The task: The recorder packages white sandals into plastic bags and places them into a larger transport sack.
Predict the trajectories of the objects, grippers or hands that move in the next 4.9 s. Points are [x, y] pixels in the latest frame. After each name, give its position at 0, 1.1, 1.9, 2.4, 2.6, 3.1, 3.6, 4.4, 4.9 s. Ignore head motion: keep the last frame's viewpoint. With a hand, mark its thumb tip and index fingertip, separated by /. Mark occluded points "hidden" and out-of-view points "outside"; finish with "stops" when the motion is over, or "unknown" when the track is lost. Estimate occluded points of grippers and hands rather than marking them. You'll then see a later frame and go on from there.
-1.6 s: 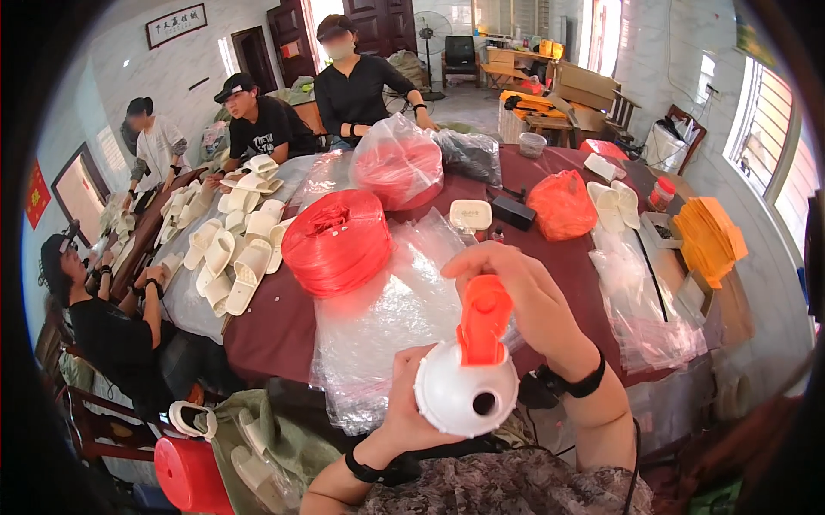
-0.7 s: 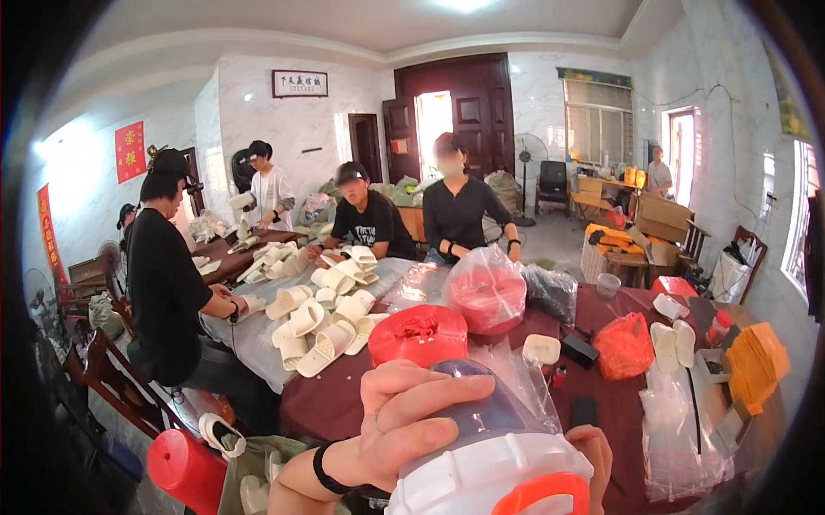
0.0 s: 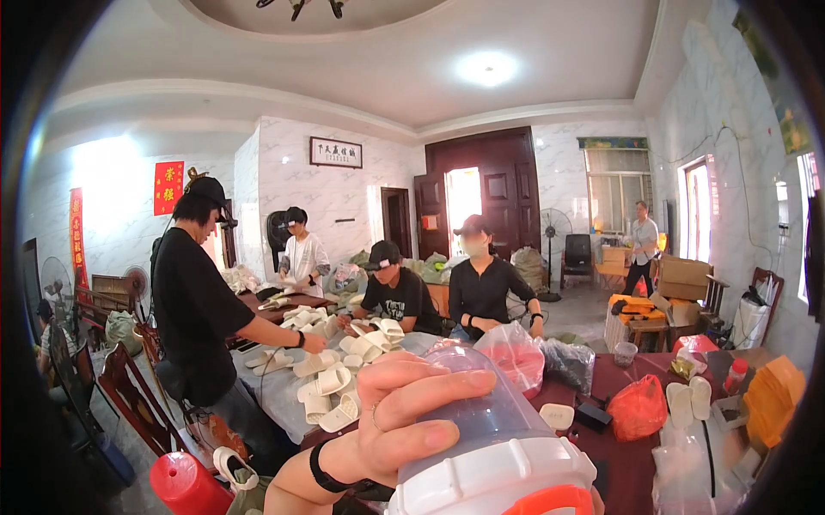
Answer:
water bottle with white lid and orange flip cap: [490, 451] [495, 469] [487, 493] [485, 512] [488, 500] [496, 470] [514, 456] [500, 512] outside
left hand: [478, 456]/[455, 428] [493, 471]/[485, 422] [475, 500]/[469, 426] [474, 490]/[466, 437] [469, 483]/[467, 446] [464, 473]/[460, 451] [482, 469]/[465, 445] outside/[490, 486] outside/[489, 511]

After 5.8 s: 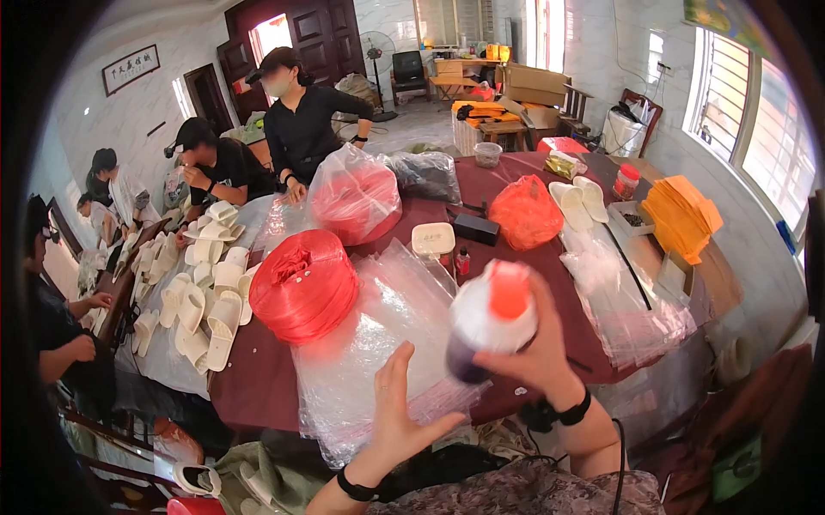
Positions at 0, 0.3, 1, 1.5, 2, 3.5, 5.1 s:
water bottle with white lid and orange flip cap: [490, 322] [518, 223] [484, 220] [475, 230] stops
pair of white sandals: [222, 328] [222, 328] [222, 328] [222, 328] [222, 328] [406, 292] [412, 340]
left hand: [456, 416]/[407, 353] [423, 440]/[407, 408] [422, 448]/[412, 418] [407, 443]/[397, 413] [230, 366]/[217, 373] [383, 417]/[358, 382] [366, 371]/[347, 359]
right hand: [478, 356]/[516, 269] [504, 233]/[547, 198] [472, 236]/[504, 202] [430, 331]/[425, 293] [400, 413]/[388, 385] [409, 360]/[398, 331] [385, 360]/[403, 352]

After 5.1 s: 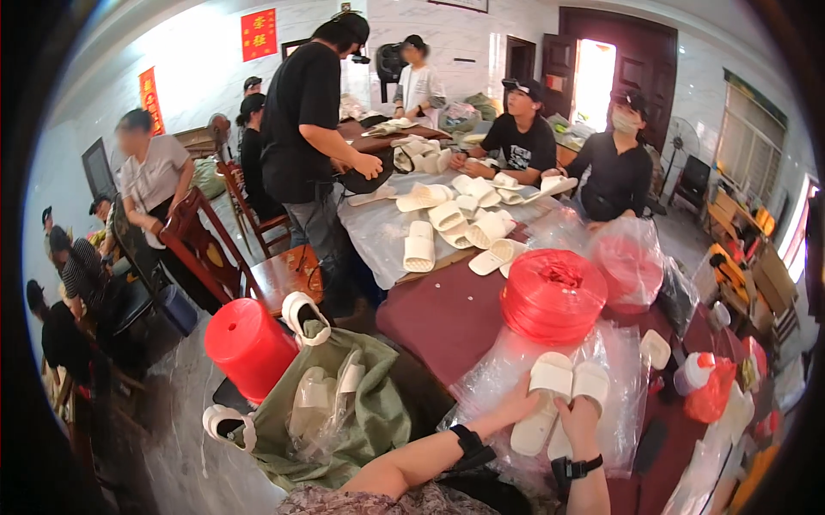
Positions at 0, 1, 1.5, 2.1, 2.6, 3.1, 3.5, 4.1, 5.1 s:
pair of white sandals: [561, 403] [636, 448] [528, 466] [546, 461] [547, 447] [555, 409] [556, 386] [535, 368] [356, 403]
clear plastic bag: [541, 393] [541, 393] [567, 394] [567, 411] [556, 412] [553, 421] [547, 411] [542, 384] [354, 419]
left hand: [537, 395]/[530, 373] [517, 439]/[535, 423] [542, 398]/[545, 402] [525, 415]/[548, 407] [526, 452]/[559, 441] [531, 509]/[565, 499] [518, 457]/[528, 405] [533, 431]/[531, 411] [334, 441]/[334, 427]
right hand: [559, 402]/[572, 408] [642, 450]/[632, 453] [551, 477]/[555, 465] [552, 460]/[557, 467] [553, 452]/[556, 455] [561, 406]/[568, 411] [566, 392]/[570, 396] [560, 392]/[552, 391] [488, 438]/[482, 433]

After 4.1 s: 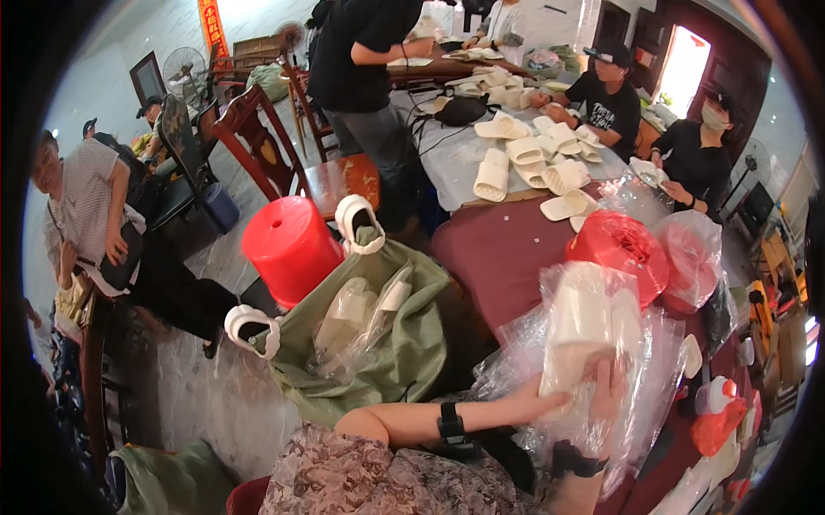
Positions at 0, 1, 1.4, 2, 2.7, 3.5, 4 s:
pair of white sandals: [589, 328] [388, 324] [352, 305] stops
clear plastic bag: [589, 348] [382, 341] [351, 325] [345, 325] [348, 319] stops
left hand: [568, 396]/[569, 374] [356, 361]/[358, 346] [332, 331]/[310, 310] [345, 343]/[343, 319] [461, 344]/[459, 303] [530, 380]/[550, 343] [530, 353]/[545, 321]
right hand: [604, 362]/[596, 358] [523, 392]/[519, 385] [567, 386]/[565, 379] [584, 387]/[581, 381] [572, 412]/[584, 397] stops

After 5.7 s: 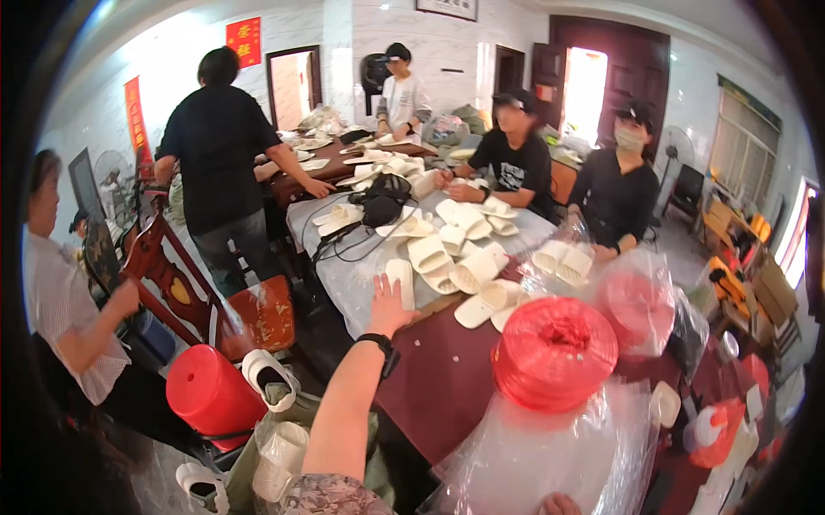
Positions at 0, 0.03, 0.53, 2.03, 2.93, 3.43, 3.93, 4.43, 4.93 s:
white sandal: [400, 281] [400, 281] [428, 292] [547, 482] [550, 443] [542, 445] [540, 442] [532, 446] [496, 435]
white sandal: hidden hidden hidden [584, 505] [577, 476] [564, 489] [571, 470] [559, 476] [532, 470]
left hand: [420, 313]/[400, 278] [420, 314]/[401, 279] [432, 294]/[406, 273] [538, 503]/[538, 471] [546, 481]/[537, 452] [537, 446]/[543, 454] [533, 442]/[548, 452] [528, 450]/[546, 460] [498, 441]/[508, 462]
right hand: outside/[552, 500] outside/[552, 501] outside/[553, 499] outside/[592, 495] [539, 496]/[569, 472] [570, 485]/[597, 471] [565, 492]/[575, 484] [566, 489]/[577, 481] [546, 482]/[556, 479]

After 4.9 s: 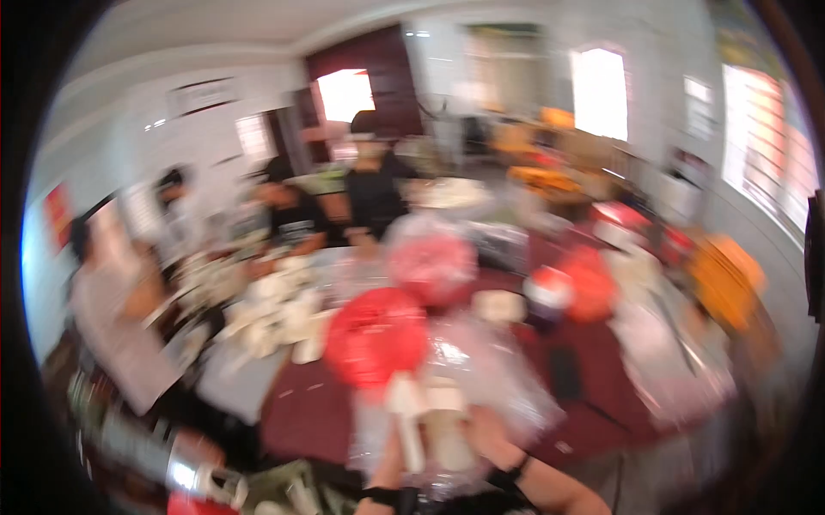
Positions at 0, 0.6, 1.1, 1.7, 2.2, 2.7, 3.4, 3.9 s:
white sandal: [406, 418] [424, 417] [449, 406] [447, 409] [414, 396] [424, 396] hidden hidden
white sandal: [446, 422] [461, 421] [491, 408] [483, 404] [463, 410] [468, 407] hidden hidden
left hand: [398, 419]/[422, 429] [408, 414]/[434, 423] [477, 423]/[428, 406] [448, 414]/[428, 396] [454, 444]/[438, 415] [451, 443]/[432, 413] [492, 423]/[477, 395] [606, 418]/[618, 405]
right hand: [464, 423]/[474, 416] [476, 414]/[480, 414] [499, 403]/[504, 388] [506, 403]/[510, 385] [717, 383]/[712, 382] [722, 447]/[723, 446] unknown

